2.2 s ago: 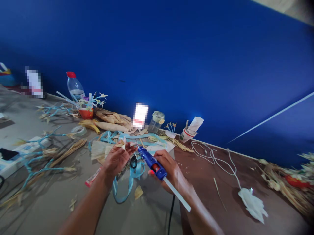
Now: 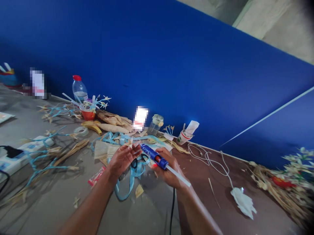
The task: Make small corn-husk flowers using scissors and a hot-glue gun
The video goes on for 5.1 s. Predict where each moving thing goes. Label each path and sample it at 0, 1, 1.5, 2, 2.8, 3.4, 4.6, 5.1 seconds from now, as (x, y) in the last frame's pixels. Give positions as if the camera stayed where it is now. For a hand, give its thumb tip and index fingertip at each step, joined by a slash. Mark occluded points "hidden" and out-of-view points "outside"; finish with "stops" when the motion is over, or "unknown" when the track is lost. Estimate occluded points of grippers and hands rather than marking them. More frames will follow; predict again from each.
blue hot-glue gun: (154, 157) (155, 156) (156, 155) (155, 156) (161, 151) (152, 165) stops
small corn-husk flower: (130, 144) (133, 144) (134, 144) (134, 144) (133, 143) (135, 144) (138, 149) (135, 150)
left hand: (132, 148)/(132, 147) (134, 148)/(133, 146) (134, 148)/(134, 147) (134, 148)/(132, 148) (134, 147)/(132, 148) (135, 148)/(133, 149) (139, 152)/(138, 149) (136, 152)/(134, 149)
right hand: (153, 166)/(156, 163) (155, 165)/(157, 163) (154, 164)/(158, 162) (155, 165)/(157, 162) (158, 158)/(160, 156) (157, 173)/(156, 165) (143, 147)/(142, 151) (149, 144)/(149, 147)

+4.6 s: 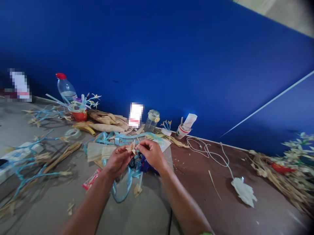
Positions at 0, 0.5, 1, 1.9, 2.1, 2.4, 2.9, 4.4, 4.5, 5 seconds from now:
right hand: (138, 146)/(137, 150) (143, 142)/(143, 146) (154, 135)/(153, 138) (138, 148)/(137, 153) (139, 148)/(136, 154) (137, 148)/(135, 157) (139, 146)/(134, 152) (137, 143)/(139, 149) stops

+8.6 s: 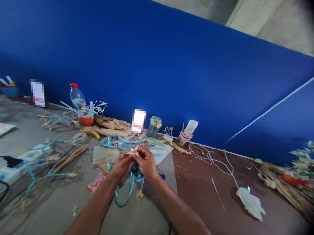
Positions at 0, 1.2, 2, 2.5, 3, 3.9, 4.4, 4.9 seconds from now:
small corn-husk flower: (134, 151) (136, 149) (137, 151) (136, 150) (132, 140) (128, 142) (135, 150) (133, 150)
left hand: (136, 155)/(136, 153) (136, 154)/(136, 154) (137, 155)/(136, 157) (136, 154)/(136, 155) (133, 152)/(133, 153) (126, 148)/(125, 143) (131, 150)/(132, 148) (134, 151)/(134, 150)
right hand: (134, 154)/(134, 155) (135, 153)/(134, 153) (135, 153)/(136, 155) (136, 152)/(134, 155) (132, 142)/(129, 143) (127, 145)/(128, 148) (130, 152)/(131, 156) (134, 152)/(132, 154)

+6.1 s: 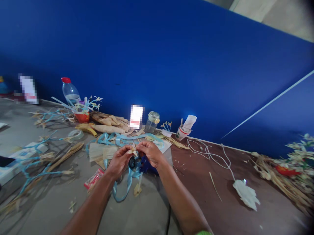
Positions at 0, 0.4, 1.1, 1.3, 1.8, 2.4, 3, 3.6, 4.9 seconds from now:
left hand: (135, 152)/(133, 149) (132, 151)/(132, 148) (131, 151)/(133, 150) (131, 150)/(132, 150) (131, 151)/(132, 148) (132, 151)/(133, 151) (131, 151)/(131, 151) (134, 155)/(134, 157) (130, 150)/(130, 151)
right hand: (135, 146)/(138, 150) (136, 146)/(138, 150) (136, 145)/(138, 149) (135, 147)/(138, 150) (141, 140)/(139, 143) (137, 147)/(138, 150) (140, 142)/(140, 146) (135, 149)/(138, 151) (129, 152)/(133, 149)

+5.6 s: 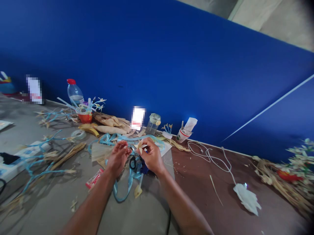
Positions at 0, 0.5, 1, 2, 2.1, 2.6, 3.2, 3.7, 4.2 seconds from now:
small corn-husk flower: (140, 147) (138, 147) (137, 147) (137, 150) (136, 150) (134, 148) (133, 147) (133, 148) (132, 146)
left hand: (128, 146)/(126, 145) (137, 151)/(135, 151) (133, 150)/(134, 148) (133, 151)/(136, 151) (133, 151)/(136, 151) (130, 149)/(133, 150) (130, 149)/(133, 149) (130, 150)/(133, 151) (129, 148)/(130, 149)
right hand: (138, 148)/(139, 149) (137, 149)/(136, 148) (139, 149)/(137, 145) (138, 148)/(141, 151) (138, 148)/(141, 151) (135, 150)/(139, 152) (139, 147)/(137, 146) (136, 149)/(130, 147) (139, 149)/(132, 143)

